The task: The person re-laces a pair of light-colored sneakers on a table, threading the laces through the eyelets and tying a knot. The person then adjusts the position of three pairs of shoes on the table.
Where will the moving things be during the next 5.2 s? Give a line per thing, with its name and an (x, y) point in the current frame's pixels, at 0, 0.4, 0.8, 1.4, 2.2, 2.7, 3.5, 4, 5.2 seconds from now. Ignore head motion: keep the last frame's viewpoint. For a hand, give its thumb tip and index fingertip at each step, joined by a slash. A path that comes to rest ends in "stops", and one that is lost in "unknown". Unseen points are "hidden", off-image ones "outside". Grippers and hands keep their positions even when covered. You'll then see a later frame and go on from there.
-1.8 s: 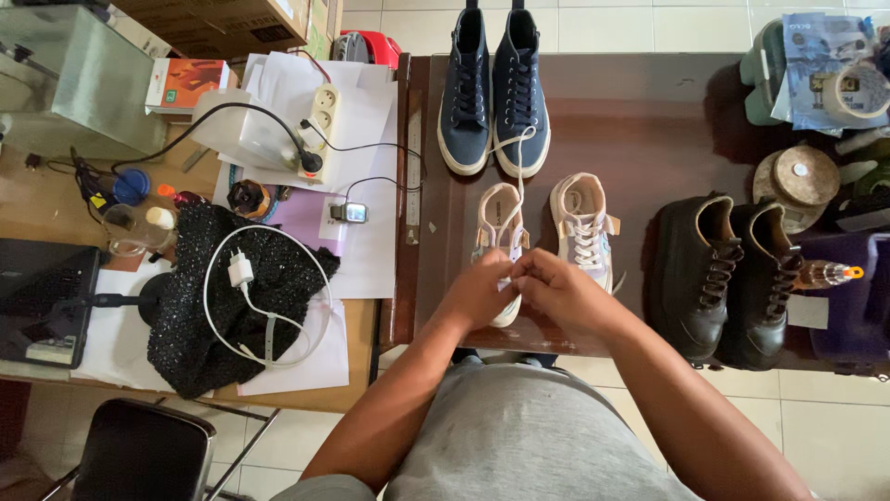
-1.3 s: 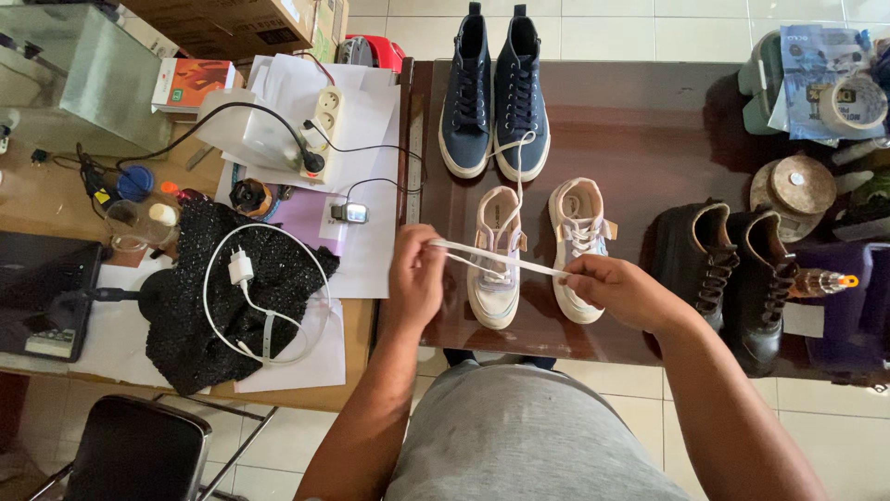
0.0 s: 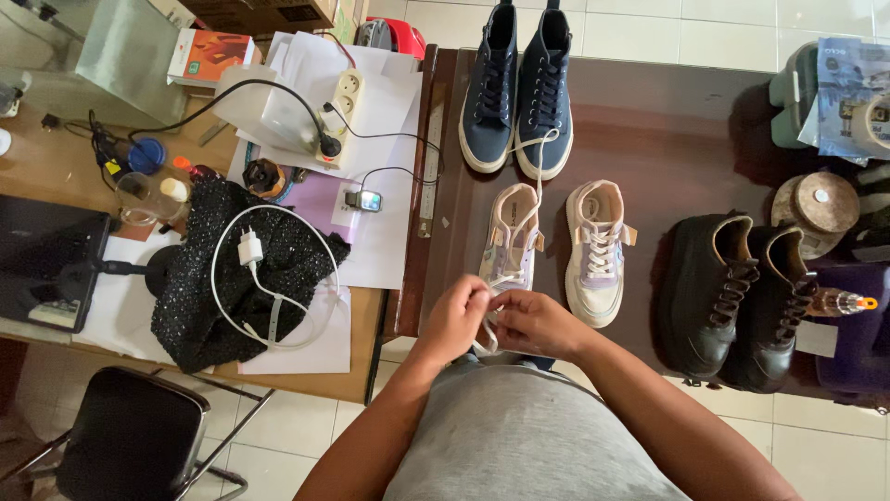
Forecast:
white flat shoelace: (499, 289) (504, 276) (507, 272) (509, 263) (525, 256) (537, 251) (540, 246) (547, 257) (533, 267)
left hand: (484, 293)/(485, 291) (489, 272)/(483, 272) (493, 271)/(488, 269) (490, 266)/(495, 263) (510, 271)/(496, 241) (498, 268)/(486, 252) (505, 258)/(508, 230) (508, 255)/(508, 227) (512, 255)/(518, 231)
right hand: (499, 318)/(485, 316) (517, 293)/(514, 264) (518, 294)/(510, 267) (522, 267)/(510, 262) (551, 249)/(549, 244) (609, 251)/(613, 248) (634, 206)/(646, 213) (628, 220)/(640, 226) (545, 267)/(548, 261)

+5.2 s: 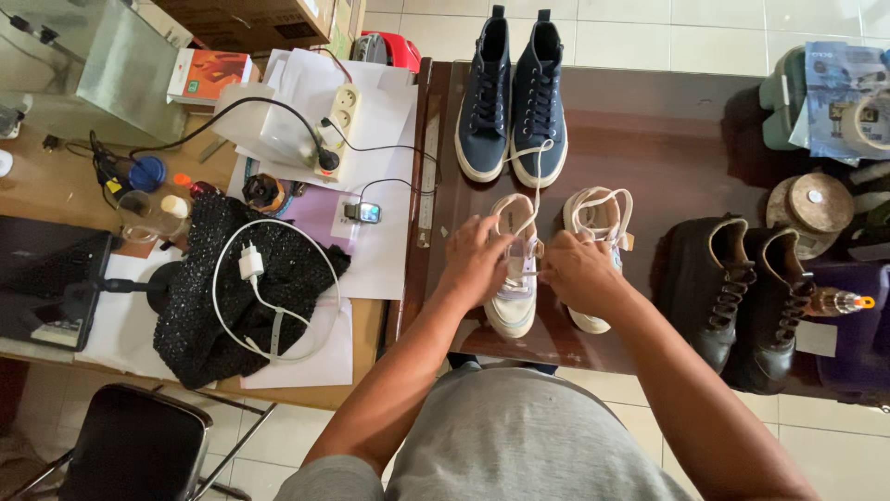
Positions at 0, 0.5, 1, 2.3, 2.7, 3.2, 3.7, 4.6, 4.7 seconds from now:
white flat shoelace: (528, 271) (500, 239) (483, 264) (538, 277) (524, 287) (517, 289) stops
left hand: (508, 260)/(513, 236) (466, 220)/(470, 231) (414, 211)/(410, 205) (496, 273)/(488, 275) (509, 270)/(500, 272) (508, 289)/(501, 286) (504, 287)/(499, 284) (465, 285)/(461, 287) (479, 289)/(470, 291)
right hand: (540, 271)/(543, 265) (551, 225)/(545, 206) (517, 227)/(519, 214) (666, 302)/(664, 302) (544, 289)/(549, 282) (523, 300)/(525, 290) (519, 296)/(518, 283) (543, 272)/(541, 263) (525, 294)/(522, 259)

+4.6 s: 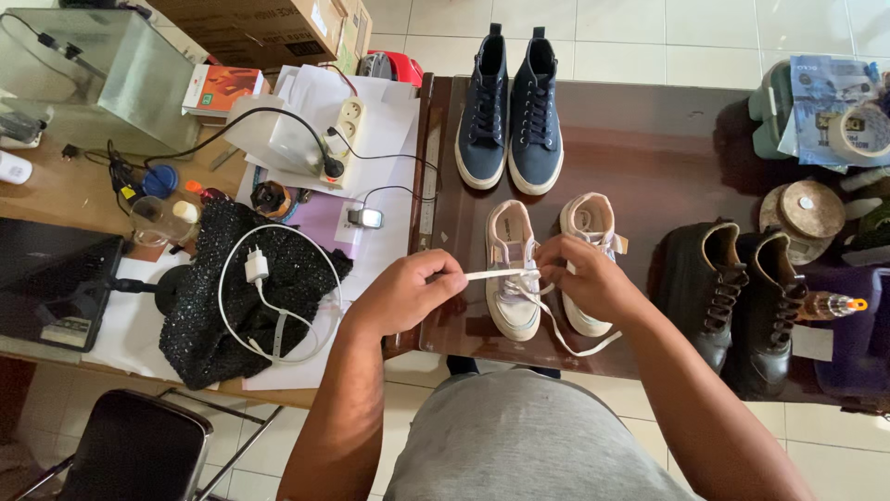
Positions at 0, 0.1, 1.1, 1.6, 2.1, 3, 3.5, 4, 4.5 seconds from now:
white flat shoelace: (516, 278) (511, 283) (532, 279) (515, 291) (528, 284) (534, 296) (532, 285) (527, 279) (519, 289)
left hand: (462, 282)/(459, 284) (475, 285)/(467, 287) (494, 297)/(490, 310) (463, 297)/(458, 305) (518, 277)/(518, 265) (524, 279)/(524, 275) (519, 274)/(521, 266) (513, 270)/(520, 266) (506, 268)/(505, 269)
right hand: (539, 270)/(536, 261) (521, 292)/(517, 258) (614, 224)/(589, 214) (573, 264)/(557, 263) (538, 280)/(531, 281) (534, 276)/(544, 276) (537, 265)/(540, 265) (535, 270)/(542, 259) (541, 262)/(524, 252)

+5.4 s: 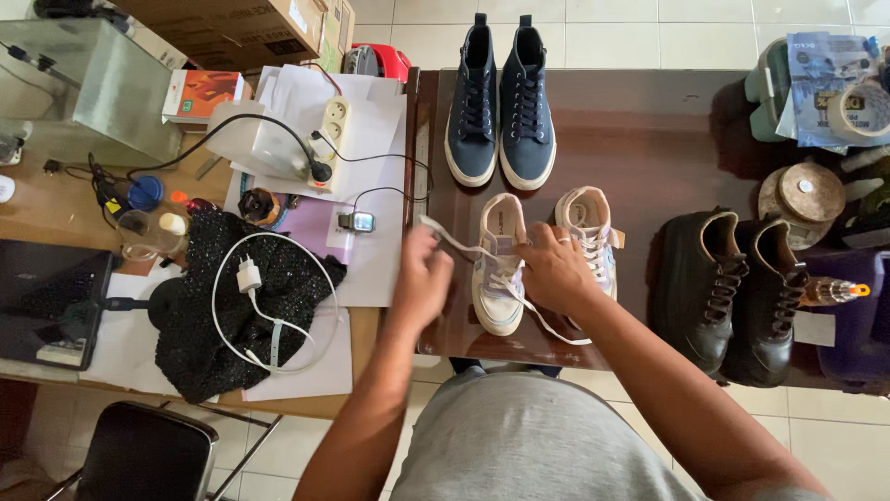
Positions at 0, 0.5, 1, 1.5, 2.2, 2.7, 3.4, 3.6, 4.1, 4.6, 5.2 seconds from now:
cream and lilac sneaker, partly laced: (499, 264) (502, 265) (504, 266) (503, 266) (505, 267) (507, 268) (504, 272) (503, 272) (494, 266) (510, 270) (516, 273)
white flat shoelace: (496, 271) (503, 273) (509, 278) (508, 279) (510, 283) (517, 287) (509, 286) (506, 278) (499, 281) (511, 283) (521, 287)
left hand: (443, 254)/(429, 229) (495, 279)/(501, 271) (505, 275)/(504, 268) (497, 278)/(499, 270) (501, 280)/(501, 274) (496, 274)/(505, 270) (504, 257)/(501, 255) (497, 249)/(495, 250) (502, 246)/(498, 243) (501, 247)/(499, 248) (508, 257)/(500, 259)
right hand: (529, 269)/(514, 250) (517, 277)/(505, 269) (530, 285)/(516, 270) (518, 287)/(531, 268) (528, 282)/(523, 275) (526, 280)/(525, 275) (519, 291)/(528, 268) (513, 296)/(527, 271) (534, 273)/(527, 245) (531, 264)/(518, 256) (538, 268)/(525, 254)

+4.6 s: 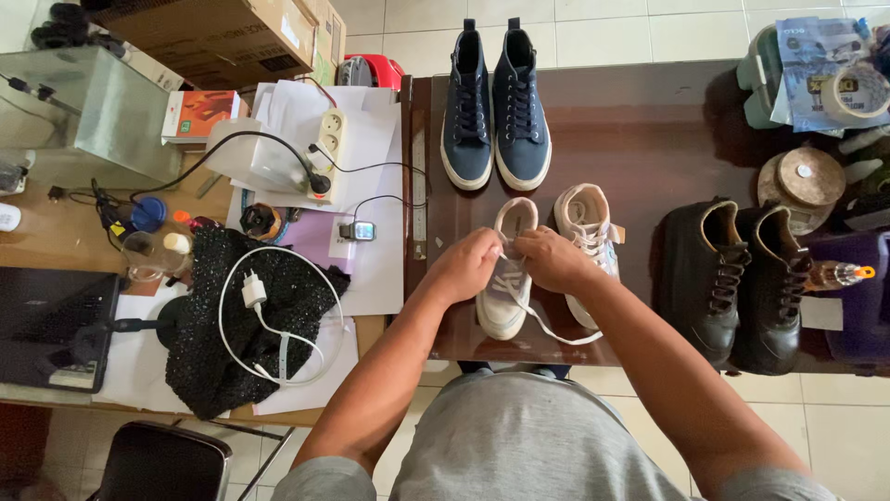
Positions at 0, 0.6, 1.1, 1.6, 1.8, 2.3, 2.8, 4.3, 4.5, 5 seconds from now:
white flat shoelace: (510, 281) (520, 285) (527, 269) (529, 275) (531, 281) (520, 282) (527, 283) (510, 286) stops
left hand: (496, 246)/(495, 247) (504, 255)/(497, 257) (499, 257)/(500, 246) (509, 293)/(507, 282) (508, 300)/(503, 291) (508, 306)/(504, 295) (536, 294)/(536, 270) (503, 302)/(503, 299) (500, 298)/(500, 296) (489, 286)/(491, 285)
right hand: (528, 261)/(514, 254) (535, 265)/(522, 251) (591, 206)/(577, 220) (635, 213)/(667, 177) (539, 288)/(543, 286) (527, 297)/(534, 292) (540, 290)/(535, 284) (513, 304)/(509, 320) (508, 304)/(504, 315) (520, 292)/(517, 278)

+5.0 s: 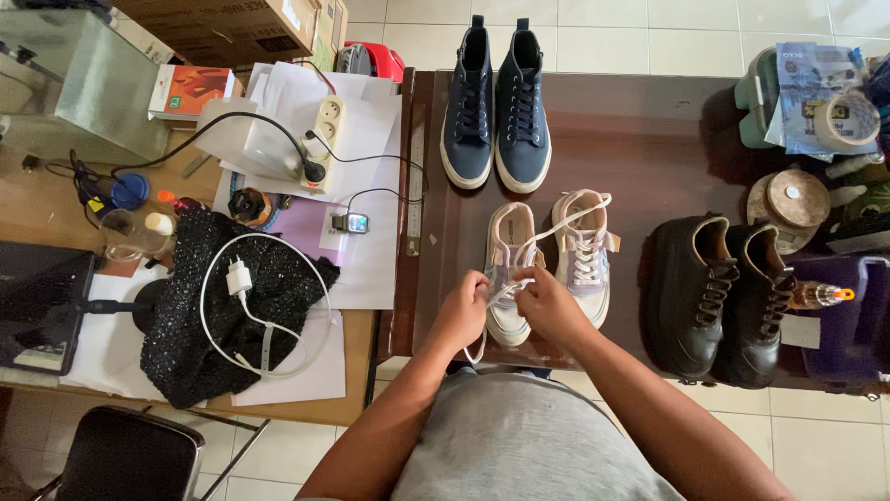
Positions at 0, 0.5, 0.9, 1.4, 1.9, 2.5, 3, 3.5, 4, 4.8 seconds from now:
white flat shoelace: (502, 287) (504, 280) (506, 274) (508, 272) (509, 272) (514, 270) (548, 259) (540, 254) (536, 253) (527, 243)
left hand: (485, 286)/(487, 285) (484, 286)/(492, 277) (489, 280)/(490, 281) (494, 280)/(491, 276) (492, 279)/(499, 266) (500, 291)/(511, 261) (481, 285)/(506, 268) (481, 280)/(505, 262) (485, 280)/(511, 270) (516, 273)/(504, 274)
right hand: (517, 294)/(514, 280) (516, 301)/(512, 269) (514, 301)/(509, 269) (520, 292)/(507, 273) (523, 283)/(509, 269) (520, 273)/(515, 270) (726, 205)/(730, 197) (517, 279)/(524, 274) (551, 251)/(554, 250) (520, 263)/(511, 260)

